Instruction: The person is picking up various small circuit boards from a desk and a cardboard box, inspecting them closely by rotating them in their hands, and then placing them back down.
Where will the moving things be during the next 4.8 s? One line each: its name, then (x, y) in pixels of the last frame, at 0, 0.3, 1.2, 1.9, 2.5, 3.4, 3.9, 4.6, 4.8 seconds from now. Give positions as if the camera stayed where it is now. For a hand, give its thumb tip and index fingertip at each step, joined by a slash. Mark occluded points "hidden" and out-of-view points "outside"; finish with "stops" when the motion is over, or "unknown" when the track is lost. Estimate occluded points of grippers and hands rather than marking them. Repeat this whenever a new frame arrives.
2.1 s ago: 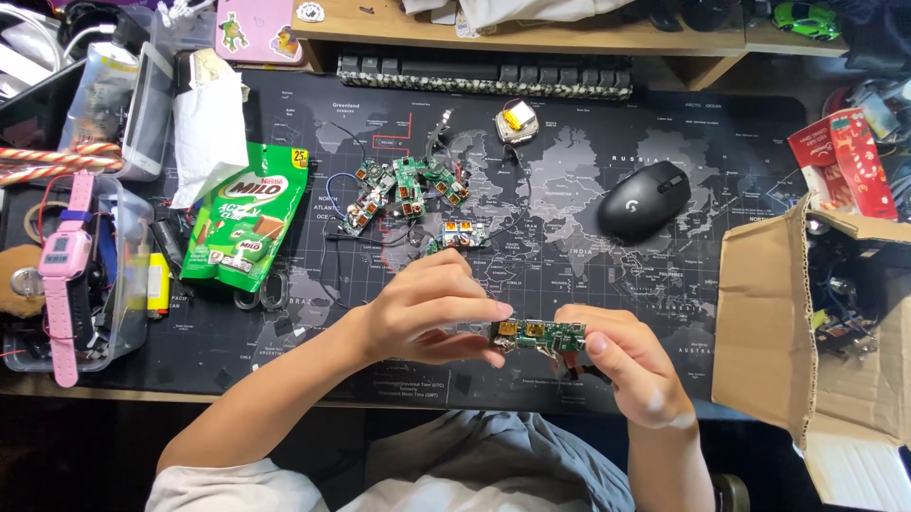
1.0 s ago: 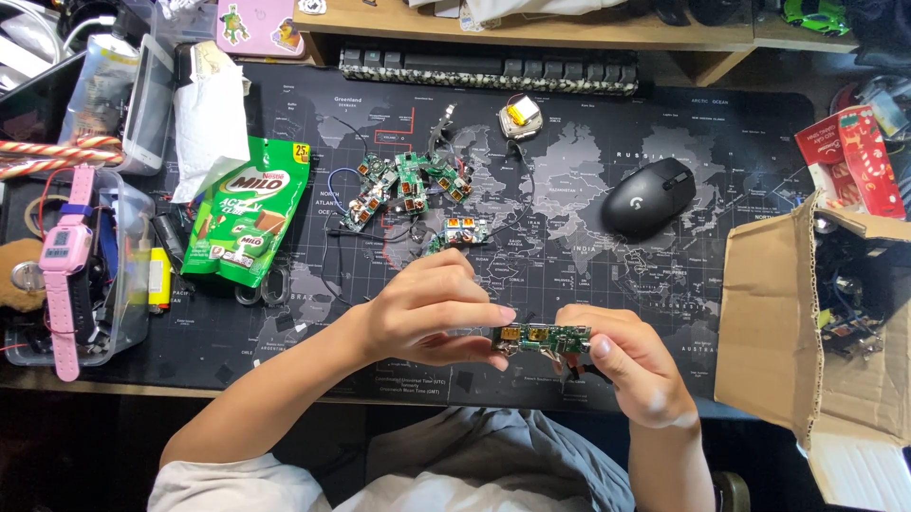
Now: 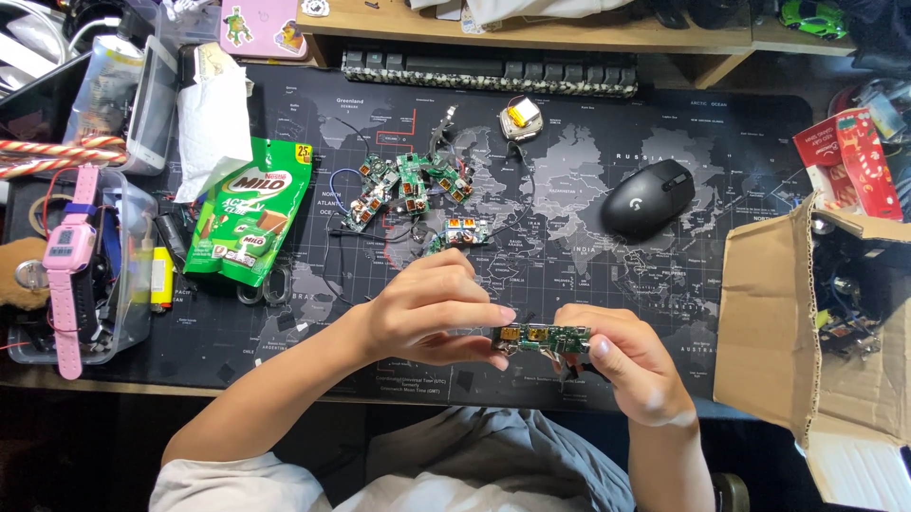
long green circuit board with yellow USB ports: (541, 338) (541, 338) (441, 171) stops
circuit board with blue and red wires: hidden hidden hidden hidden (834, 330) outside (889, 317) outside outside
left hand: (507, 363)/(507, 315) (506, 363)/(506, 315) (426, 176)/(424, 129) (515, 341)/(541, 315) (506, 325)/(525, 304) (502, 298)/(511, 281) (493, 282)/(498, 272) (539, 318)/(552, 302) (615, 358)/(643, 319)
right hand: (595, 338)/(557, 368) (593, 338)/(557, 371) (584, 329)/(545, 295) outside (881, 332)/outside outside (903, 331)/outside outside outside

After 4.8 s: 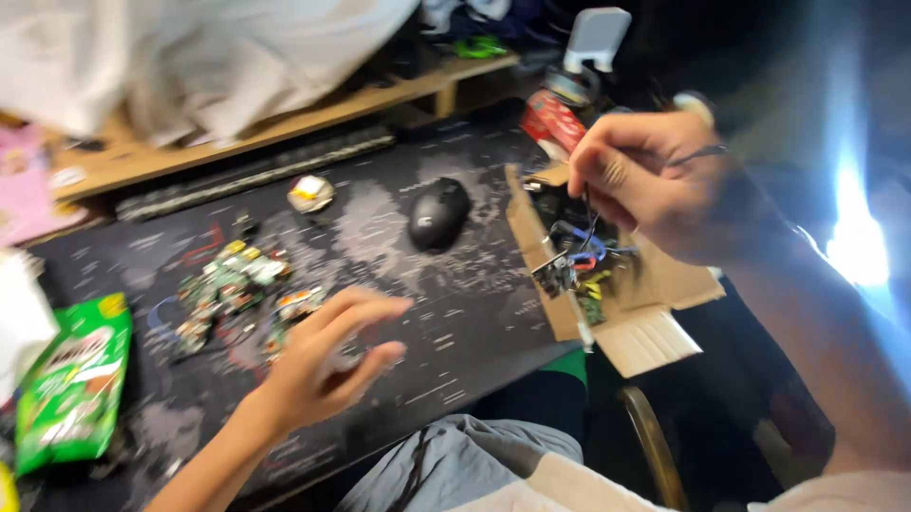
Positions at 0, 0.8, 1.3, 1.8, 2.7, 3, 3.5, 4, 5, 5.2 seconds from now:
circuit board with blue and red wires: (567, 266) (361, 345) (357, 356) (359, 354) (366, 361) (351, 351) (350, 344) (352, 345) (287, 272) (285, 250)
left hand: (395, 349)/(401, 309) (377, 387)/(324, 324) (371, 398)/(314, 340) (363, 383)/(303, 343) (342, 396)/(317, 338) (283, 372)/(338, 329) (283, 349)/(353, 327) (284, 352)/(356, 329) (288, 290)/(248, 242) (378, 347)/(384, 302)
right hand: (578, 155)/(577, 195) (415, 266)/(392, 183) (401, 390)/(385, 357) (367, 377)/(365, 351) (372, 358)/(369, 360) (362, 360)/(363, 338) (350, 370)/(350, 370) (353, 373)/(350, 373) (766, 328)/(728, 328) (690, 280)/(683, 266)

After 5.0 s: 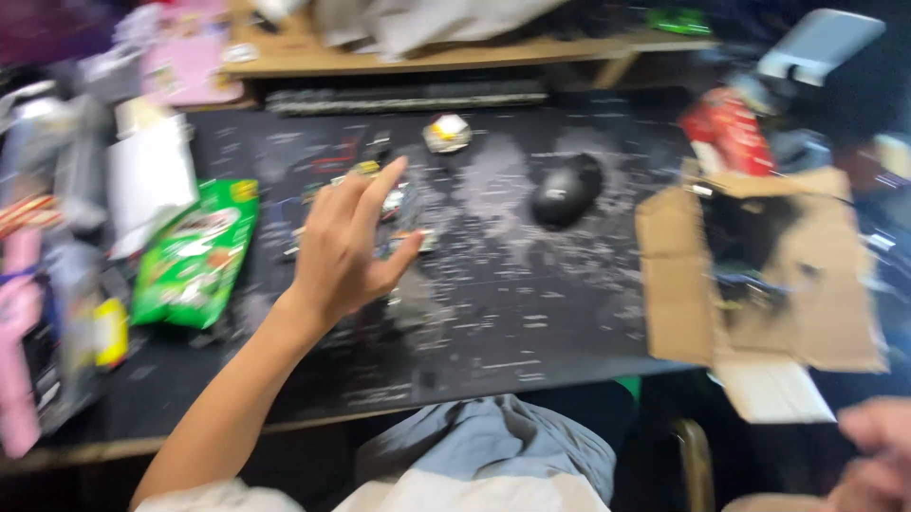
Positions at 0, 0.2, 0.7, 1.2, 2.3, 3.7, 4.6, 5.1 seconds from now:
circuit board with blue and red wires: (407, 210) (406, 187) stops
green circuit board with blue USB ports: hidden hidden hidden (713, 226) (499, 354) (465, 348) (464, 325) (470, 320)
left hand: (423, 232)/(407, 173) (484, 313)/(507, 271) (401, 230)/(427, 205) (426, 237)/(434, 209) (490, 415)/(507, 321) (461, 402)/(484, 313) (478, 376)/(478, 289) (492, 345)/(472, 281)
right hand: (910, 428)/(856, 413) (893, 360)/(884, 341) (734, 243)/(739, 240) (707, 238)/(728, 217) (528, 380)/(504, 387) (496, 337)/(497, 326) (507, 324)/(488, 296) (490, 330)/(492, 285)

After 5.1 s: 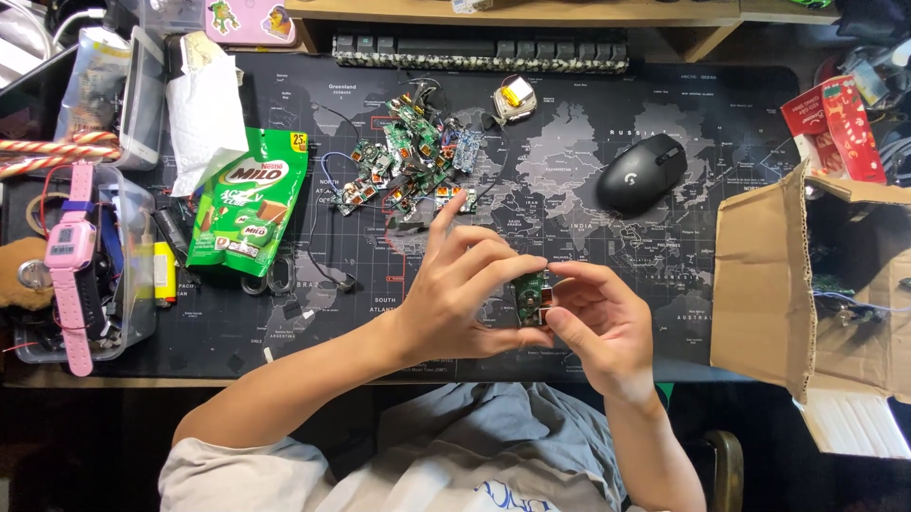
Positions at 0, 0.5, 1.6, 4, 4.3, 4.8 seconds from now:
green circuit board with blue USB ports: (531, 300) (551, 304) (538, 315) hidden hidden hidden
left hand: (555, 330)/(545, 261) (550, 342)/(537, 290) (518, 322)/(504, 341) (362, 131)/(339, 108) (373, 132)/(357, 115) (409, 157)/(386, 136)
right hand: (549, 314)/(555, 266) (568, 301)/(555, 271) (569, 303)/(552, 291) (781, 232)/(799, 260) (833, 233)/(834, 242) (867, 268)/(868, 258)

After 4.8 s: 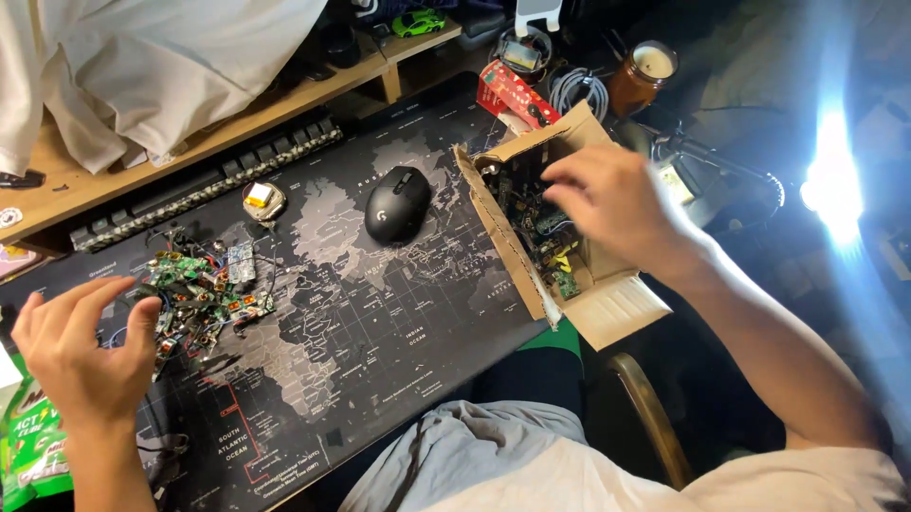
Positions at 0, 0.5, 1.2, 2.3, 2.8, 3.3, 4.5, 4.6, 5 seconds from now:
green circuit board with red and black leads: hidden (544, 180) (537, 249) (331, 350) (328, 351) (321, 348) (330, 340) (332, 338) (289, 311)
left hand: (159, 297)/(134, 289) (156, 301)/(137, 289) (186, 315)/(188, 301) (304, 383)/(318, 366) (295, 393)/(309, 371) (295, 399)/(295, 368) (302, 394)/(297, 359) (298, 385)/(299, 358) (275, 347)/(275, 327)
right hand: (544, 189)/(541, 182) (554, 166)/(558, 180) (576, 267)/(564, 252) (324, 416)/(305, 304) (324, 412)/(308, 309) (317, 404)/(307, 305) (326, 386)/(334, 303) (329, 383)/(340, 305) (605, 368)/(597, 352)

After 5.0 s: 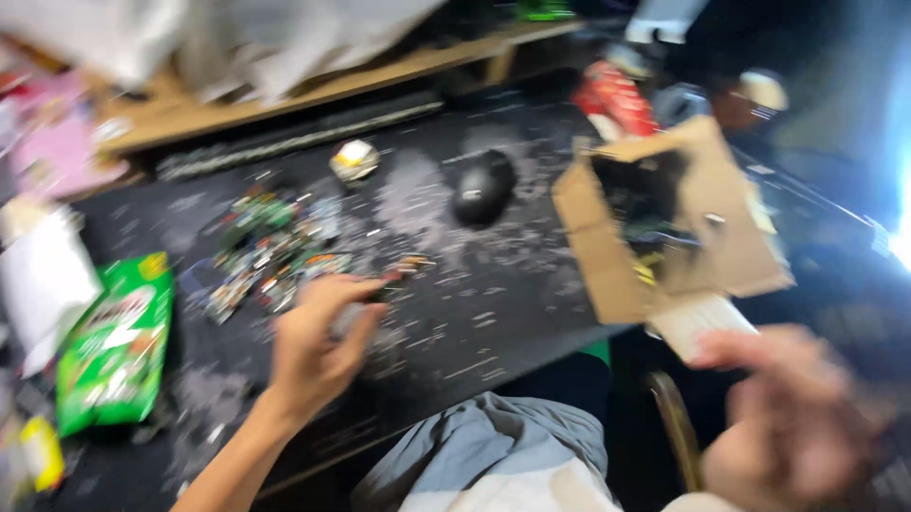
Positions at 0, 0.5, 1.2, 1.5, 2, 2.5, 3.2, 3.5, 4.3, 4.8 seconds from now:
green circuit board with red and black leads: (391, 276) (276, 217) (249, 220) (263, 211) stops
small green circuit board with black cable: hidden hidden hidden (622, 201) (718, 259) (460, 356) (402, 336) (404, 333) (417, 334) (416, 325)
left hand: (379, 309)/(382, 289) (253, 235)/(264, 216) (223, 231)/(227, 208) (210, 228)/(216, 200) (234, 239)/(219, 213) (407, 367)/(401, 316) (383, 339)/(379, 328) (390, 339)/(383, 321) (398, 332)/(398, 314) (401, 345)/(397, 341)
right hand: (767, 384)/(743, 367) (655, 205)/(616, 182) (591, 214)/(590, 176) (623, 211)/(635, 202) (732, 292)/(745, 290) (494, 365)/(487, 373) (427, 333)/(421, 321) (428, 331)/(424, 319) (424, 356)/(431, 327) (420, 350)/(427, 307)

